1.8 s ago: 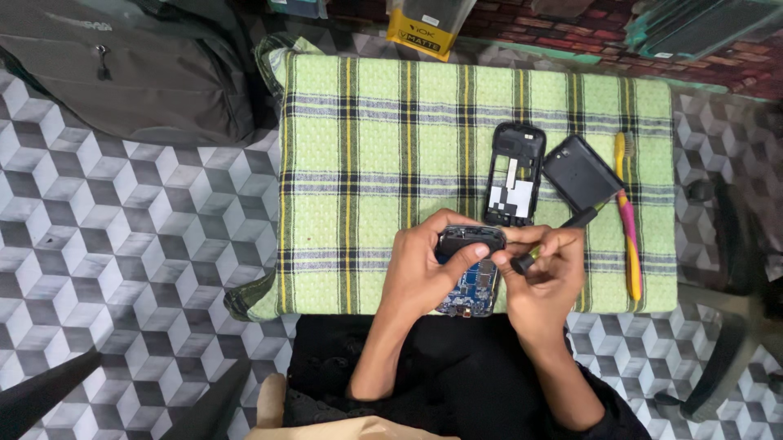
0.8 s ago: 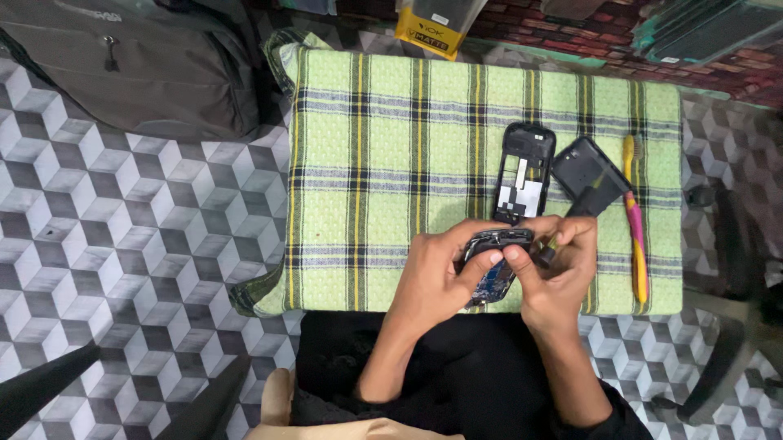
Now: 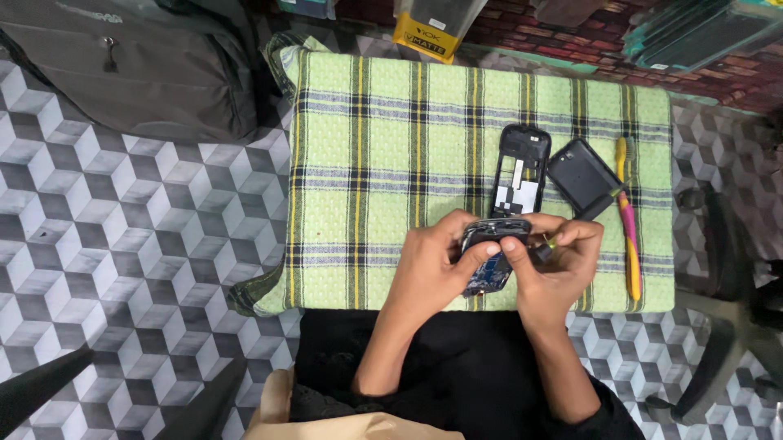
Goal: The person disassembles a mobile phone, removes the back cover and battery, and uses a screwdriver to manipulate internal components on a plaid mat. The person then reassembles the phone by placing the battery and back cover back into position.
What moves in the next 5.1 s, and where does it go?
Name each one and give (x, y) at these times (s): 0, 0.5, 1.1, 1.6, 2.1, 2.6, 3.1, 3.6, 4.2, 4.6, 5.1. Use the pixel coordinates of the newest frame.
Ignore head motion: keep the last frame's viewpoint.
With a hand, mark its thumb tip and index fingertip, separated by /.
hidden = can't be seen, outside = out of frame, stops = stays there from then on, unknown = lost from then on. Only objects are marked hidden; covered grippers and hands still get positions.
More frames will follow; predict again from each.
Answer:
phone body with blue circuit board: (492, 255) (502, 252) (486, 273) (484, 277) (504, 272) (505, 285) (497, 281) (490, 282) (487, 284) (489, 284) (483, 279)
black and green screwdriver: (580, 221) (626, 250) (604, 265) (594, 239) (608, 234) (591, 226) (594, 226) (608, 254) (571, 233) (576, 226) (587, 218)
left hand: (500, 245)/(483, 231) (487, 256)/(498, 233) (479, 244)/(496, 226) (482, 255)/(501, 230) (482, 285)/(513, 231) (492, 288)/(510, 245) (488, 267)/(501, 233) (477, 262)/(496, 241) (487, 279)/(493, 240) (487, 274)/(492, 244) (478, 254)/(478, 229)
right hand: (507, 239)/(560, 240) (523, 249)/(586, 251) (482, 276)/(546, 277) (496, 277)/(562, 265) (522, 274)/(588, 261) (529, 281)/(584, 257) (519, 281)/(578, 261) (499, 287)/(562, 278) (500, 265)/(543, 242) (504, 269)/(550, 247) (540, 217)/(557, 195)

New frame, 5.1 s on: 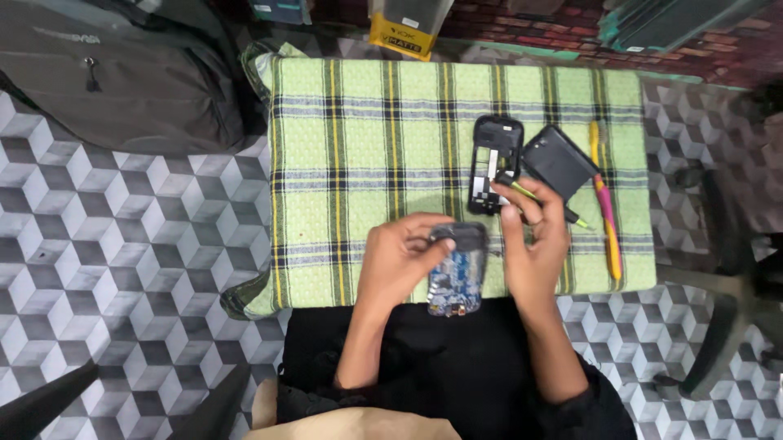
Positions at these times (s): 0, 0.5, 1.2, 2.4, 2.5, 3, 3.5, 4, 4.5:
phone body with blue circuit board: (456, 269) (446, 251) (428, 236) (461, 249) (461, 248) (468, 247) (474, 257) (479, 258) (460, 225)
black and green screwdriver: (551, 204) (613, 246) (493, 220) (514, 223) (508, 222) (517, 223) (524, 237) (534, 246) (534, 259)
left hand: (450, 245)/(450, 222) (435, 227)/(435, 203) (420, 204)/(424, 193) (480, 247)/(475, 227) (478, 244)/(473, 224) (481, 235)/(473, 219) (492, 242)/(477, 226) (486, 242)/(486, 221) (483, 268)/(491, 263)
right hand: (506, 206)/(523, 184) (550, 214)/(590, 212) (489, 222)/(495, 200) (484, 237)/(491, 225) (474, 244)/(486, 226) (486, 231)/(495, 218) (492, 230)/(508, 224) (494, 230)/(512, 226) (495, 237)/(512, 241)

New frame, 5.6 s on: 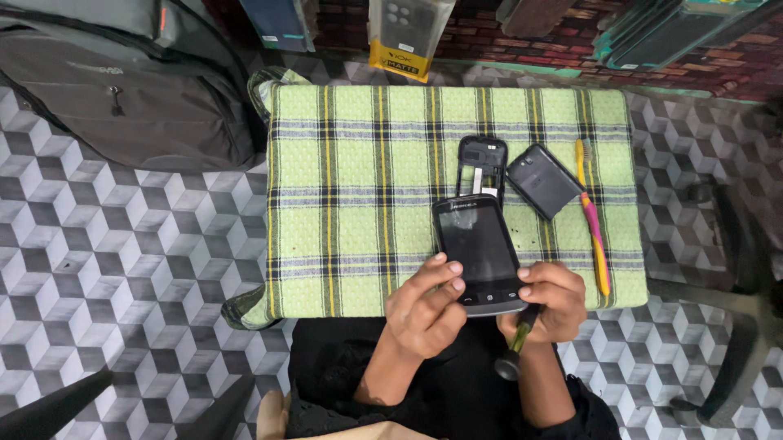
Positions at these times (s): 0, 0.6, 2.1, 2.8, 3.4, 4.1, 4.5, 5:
phone body with blue circuit board: (480, 254) (458, 264) (423, 255) (422, 248) (422, 258) (423, 252) stops
black and green screwdriver: (521, 332) (500, 333) (537, 237) (517, 241) (575, 240) (604, 257) (561, 256) (493, 265)
left hand: (466, 290)/(454, 305) (452, 288)/(456, 283) (422, 226)/(422, 224) (418, 221)/(423, 214) (426, 221)/(429, 220) (430, 222)/(424, 217) (420, 222)/(421, 221) (418, 217)/(418, 213)
right hand: (500, 287)/(526, 286) (491, 283)/(508, 285) (538, 244)/(532, 238) (496, 246)/(499, 240) (554, 234)/(564, 232) (585, 230)/(582, 233) (534, 240)/(530, 232) (487, 263)/(484, 254)

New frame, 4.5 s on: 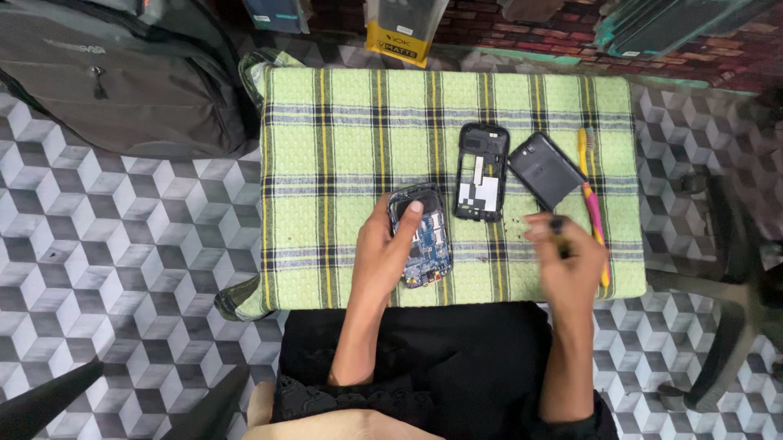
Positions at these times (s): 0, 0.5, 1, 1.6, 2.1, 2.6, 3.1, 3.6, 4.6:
black and green screwdriver: (562, 242) (492, 252) (535, 244) (556, 263) (543, 265) (544, 267) (556, 278) (546, 285) (581, 227)
left hand: (418, 206)/(418, 206) (416, 201)/(416, 197) (413, 200)/(409, 196) (411, 201)/(407, 197) (415, 205)/(416, 201) (433, 222)/(413, 196) stops
right hand: (533, 226)/(529, 218) (486, 250)/(483, 240) (512, 236)/(508, 246) (521, 249)/(524, 251) (509, 249)/(514, 245) (502, 255)/(526, 235) (509, 255)/(579, 224) (496, 260)/(585, 230) (557, 217)/(573, 203)

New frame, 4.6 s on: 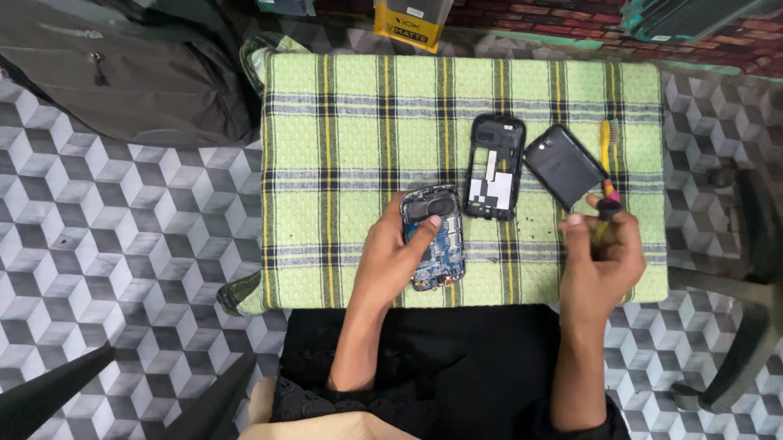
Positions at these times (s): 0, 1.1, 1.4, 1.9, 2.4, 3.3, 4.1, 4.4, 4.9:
phone body with blue circuit board: (434, 237) (436, 240) (433, 233) (419, 242) (408, 240) (414, 248) (408, 230) (432, 218) (432, 222)
black and green screwdriver: (599, 232) (542, 186) (567, 189) (466, 256) (429, 261) (495, 226) (498, 231) (535, 216) (525, 221)
black phone inner frame: (494, 166) (500, 171) (512, 177) (437, 216) (428, 210) (432, 227) (439, 216) (497, 198) (483, 202)
left hand: (436, 218)/(427, 198) (429, 208)/(420, 205) (416, 201)/(422, 196) (390, 191)/(410, 187) (388, 191)/(408, 189) (388, 191)/(413, 190) (390, 203)/(403, 182) (417, 243)/(400, 181) (427, 238)/(412, 177)
right hand: (574, 221)/(592, 206) (508, 182)/(540, 164) (526, 193)/(541, 171) (447, 253)/(457, 229) (411, 258)/(419, 234) (470, 225)/(471, 212) (473, 225)/(488, 213) (510, 211)/(514, 199) (502, 213)/(511, 199)

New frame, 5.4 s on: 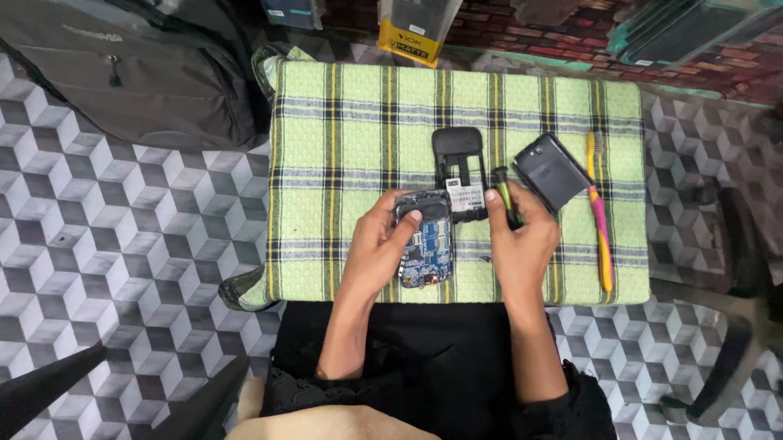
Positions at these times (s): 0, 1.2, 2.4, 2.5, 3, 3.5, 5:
phone body with blue circuit board: (425, 238) (437, 257) (440, 267) (440, 267) (440, 267) (440, 267) (440, 259)
black and green screwdriver: (507, 200) (592, 225) (539, 257) (541, 257) (518, 254) (513, 251) (519, 241)
left hand: (418, 215)/(424, 199) (431, 223)/(423, 206) (457, 238)/(457, 230) (460, 236)/(460, 228) (435, 247)/(453, 234) (432, 230)/(445, 219) (452, 245)/(448, 214)
right hand: (493, 192)/(506, 180) (580, 215)/(606, 214) (531, 263)/(567, 251) (533, 264)/(571, 249) (498, 259)/(556, 215) (494, 250)/(576, 245) (486, 247)/(563, 260)

